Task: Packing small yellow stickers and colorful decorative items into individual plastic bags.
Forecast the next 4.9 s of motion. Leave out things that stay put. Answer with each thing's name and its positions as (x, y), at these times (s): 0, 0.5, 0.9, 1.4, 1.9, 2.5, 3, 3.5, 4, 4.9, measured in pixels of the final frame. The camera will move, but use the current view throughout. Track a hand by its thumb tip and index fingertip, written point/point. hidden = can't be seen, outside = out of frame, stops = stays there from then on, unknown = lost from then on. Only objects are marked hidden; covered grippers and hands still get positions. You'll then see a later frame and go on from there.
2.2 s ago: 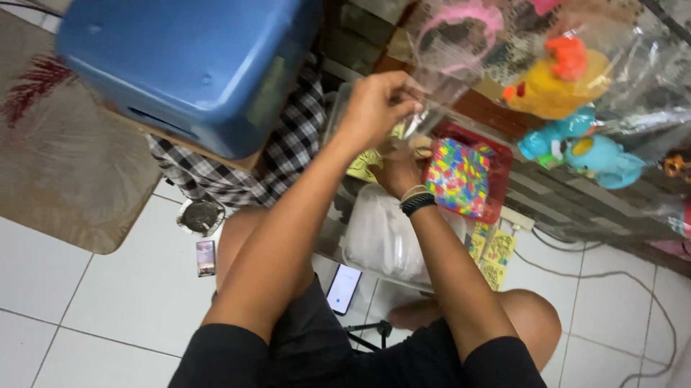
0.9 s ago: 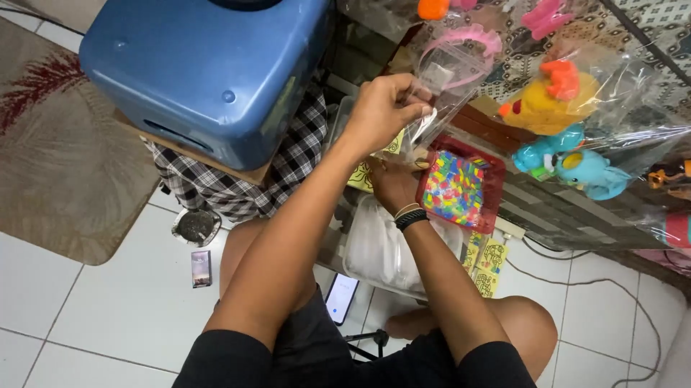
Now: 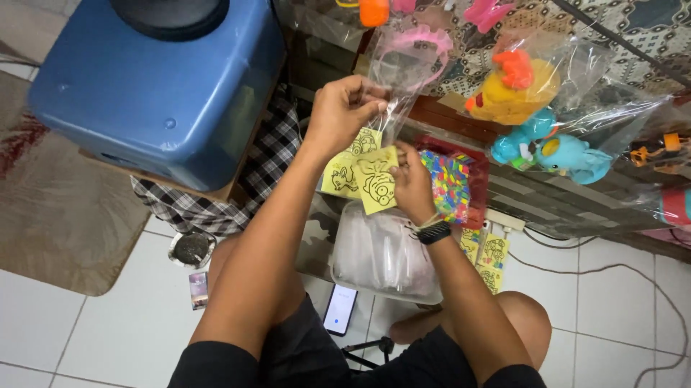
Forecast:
clear plastic zip bag: (396, 95) (412, 119) (433, 159) (425, 172) (426, 176) (431, 169) (446, 161) (432, 169) (436, 159) (425, 125)
yellow fish sticker card: (378, 180) (486, 146) (521, 138) (489, 141) (491, 141) (448, 158) (447, 160) (423, 176) (426, 169) (412, 139)
left hand: (383, 108)/(384, 95) (395, 136)/(399, 123) (423, 172)/(422, 160) (423, 171)/(428, 158) (425, 171)/(434, 161) (420, 172)/(423, 165) (422, 170)/(423, 162) (425, 172)/(431, 160) (412, 174)/(414, 165) (402, 140)/(404, 129)
right hand: (395, 169)/(394, 143) (515, 149)/(533, 146) (552, 147)/(557, 156) (520, 148)/(529, 148) (519, 151)/(534, 135) (484, 155)/(491, 149) (496, 154)/(489, 147) (448, 173)/(451, 164) (462, 162)/(464, 160) (438, 187)/(440, 182)

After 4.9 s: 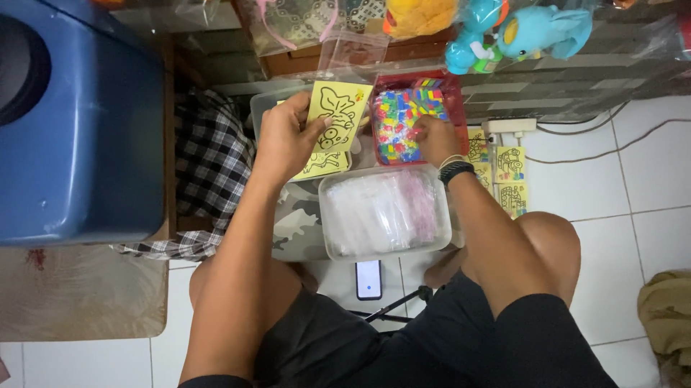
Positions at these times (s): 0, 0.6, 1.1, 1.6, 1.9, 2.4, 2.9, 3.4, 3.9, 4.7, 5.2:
clear plastic zip bag: (343, 95) (363, 107) (388, 128) (386, 129) (385, 127) (383, 121) (392, 123) (373, 110) (322, 77) (313, 81) (322, 85)
yellow fish sticker card: (337, 115) (357, 122) (375, 139) (375, 141) (377, 140) (374, 136) (385, 136) (368, 121) (320, 90) (311, 94) (320, 100)
strip of small colorful pieces: (416, 131) (450, 86) (424, 104) (401, 129) (395, 131) (379, 140) (389, 152) (364, 145) (322, 120) (312, 125) (321, 129)
left hand: (326, 122)/(324, 108) (346, 132)/(344, 116) (359, 146)/(361, 132) (363, 151)/(364, 138) (364, 150)/(367, 136) (362, 145)/(363, 136) (376, 147)/(379, 125) (348, 130)/(350, 120) (302, 100)/(301, 82) (295, 106)/(293, 94) (303, 110)/(304, 91)
right hand: (418, 135)/(417, 129) (454, 84)/(458, 71) (416, 105)/(421, 87) (400, 117)/(400, 108) (403, 110)/(402, 111) (409, 116)/(412, 106) (412, 103)/(412, 107) (413, 104)/(414, 102) (357, 132)/(357, 119) (359, 121)/(353, 121) (366, 112)/(361, 106)

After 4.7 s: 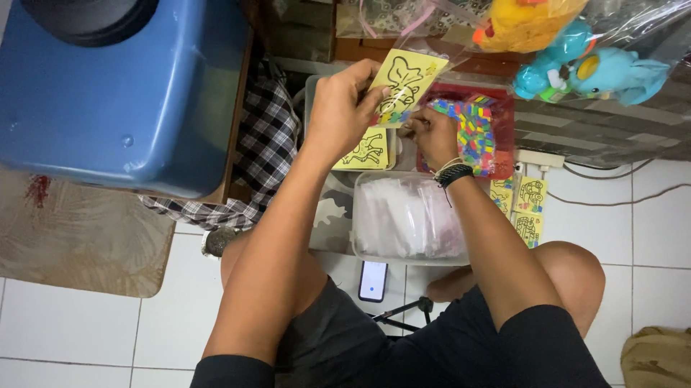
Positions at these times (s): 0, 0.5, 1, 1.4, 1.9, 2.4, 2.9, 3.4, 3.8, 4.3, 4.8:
clear plastic zip bag: (410, 73) (415, 80) (423, 104) (440, 130) (444, 140) (449, 119) (450, 116) (442, 131) (441, 131) (452, 126) (448, 132)
yellow fish sticker card: (404, 86) (408, 94) (416, 115) (433, 139) (433, 149) (435, 133) (445, 129) (440, 139) (437, 141) (449, 135) (445, 143)
strip of small colorful pieces: (395, 116) (400, 123) (404, 140) (421, 160) (422, 172) (424, 159) (437, 155) (446, 155) (446, 157) (447, 158) (440, 165)
thin wooden toothpick: hidden (421, 116) (497, 107) (502, 118) (459, 131) hidden hidden hidden hidden hidden hidden
left hand: (384, 94)/(386, 82) (388, 100)/(394, 82) (398, 118)/(398, 112) (412, 142)/(418, 134) (417, 153)/(421, 145) (418, 135)/(423, 124) (419, 128)/(423, 123) (439, 122)/(440, 108) (431, 110)/(433, 97) (438, 119)/(440, 54) (435, 129)/(446, 114)
right hand: (413, 124)/(407, 123) (427, 116)/(424, 110) (525, 101)/(528, 99) (512, 103)/(513, 102) (454, 129)/(460, 123) (504, 112)/(483, 96) (489, 108)/(510, 77) (465, 118)/(465, 114) (471, 112)/(465, 125) (490, 106)/(477, 115) (492, 107)/(476, 118)

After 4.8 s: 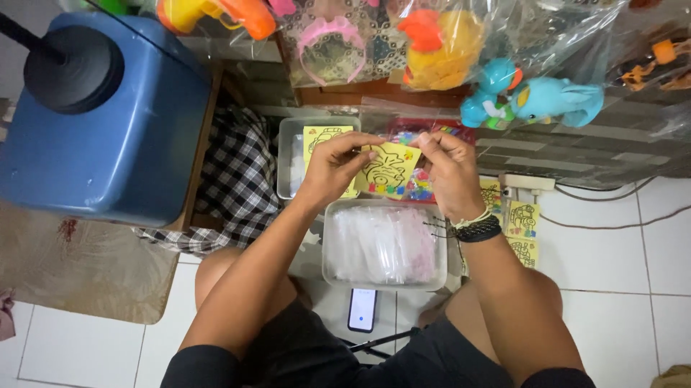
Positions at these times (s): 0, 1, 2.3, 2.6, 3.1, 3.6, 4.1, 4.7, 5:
clear plastic zip bag: (389, 160) (377, 155) (408, 157) (503, 167) (535, 206) (458, 266) (458, 264) (465, 261) (465, 261)
yellow fish sticker card: (388, 169) (377, 159) (408, 160) (502, 169) (535, 206) (458, 266) (458, 264) (465, 261) (465, 261)
strip of small colorful pieces: (385, 190) (385, 175) (415, 184) (487, 195) (529, 224) hidden hidden hidden hidden
left hand: (378, 158)/(383, 144) (365, 148)/(369, 131) (373, 158)/(370, 149) (359, 154)/(361, 145) (340, 148)/(341, 143) (332, 146)/(335, 141) (333, 148)/(335, 141) (372, 242)/(373, 215) (361, 229)/(369, 215)
right hand: (425, 134)/(414, 145) (405, 152)/(404, 141) (418, 152)/(426, 147) (498, 170)/(503, 162) (544, 206)/(550, 206) (463, 271)/(468, 270) (462, 263)/(463, 263) (486, 244)/(482, 252) (523, 200)/(519, 205)

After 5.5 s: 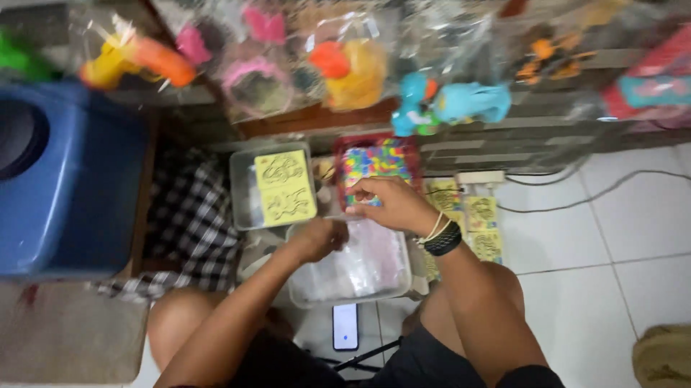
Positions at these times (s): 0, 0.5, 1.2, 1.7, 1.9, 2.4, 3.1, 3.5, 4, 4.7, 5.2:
clear plastic zip bag: (351, 235) (337, 213) (369, 191) (344, 189) (340, 187) (303, 153) (337, 180) (327, 189) (283, 130) (248, 141) (245, 146)
left hand: (336, 248)/(339, 244) (330, 227)/(325, 224) (317, 237)/(319, 226) (338, 214)/(342, 206) (334, 210)/(334, 199) (295, 175)/(291, 165) (337, 211)/(315, 145) (328, 215)/(324, 190) (290, 164)/(285, 156) (250, 155)/(241, 146) (244, 154)/(235, 147)
right hand: (357, 209)/(355, 195) (353, 221)/(351, 215) (377, 182)/(372, 180) (352, 167)/(346, 153) (345, 184)/(345, 167) (358, 168)/(358, 164) (344, 176)/(346, 173) (340, 192)/(339, 191) (348, 169)/(347, 154) (306, 204)/(305, 183) (303, 196)/(299, 187)

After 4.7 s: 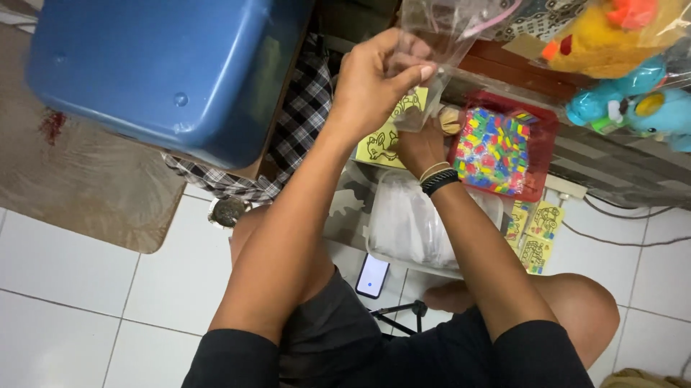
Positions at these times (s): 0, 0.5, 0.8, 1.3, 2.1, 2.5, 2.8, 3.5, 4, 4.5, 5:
clear plastic zip bag: (437, 54) (433, 60) (434, 65) (433, 62) (465, 99) (484, 142) (476, 153) (486, 144) (488, 141) (472, 149) (475, 155)
yellow deer sticker card: (381, 147) (383, 148) (385, 150) (384, 149) (568, 116) (575, 109) (530, 113) (488, 133) (468, 142) (450, 157) (453, 161)
left hand: (428, 73)/(424, 58) (425, 70)/(420, 56) (428, 72)/(424, 55) (427, 71)/(424, 54) (443, 122)/(442, 111) (465, 162)/(469, 149) (473, 165)/(479, 148) (464, 159)/(468, 148) (473, 154)/(469, 147) (467, 159)/(467, 148) (458, 164)/(466, 152)
right hand: (393, 147)/(402, 123) (400, 138)/(399, 127) (405, 140)/(396, 129) (401, 143)/(398, 137) (573, 138)/(644, 101) (615, 125)/(641, 115) (578, 124)/(593, 112) (544, 125)/(552, 112) (533, 134)/(537, 125) (498, 151)/(505, 141) (510, 152)/(505, 147)

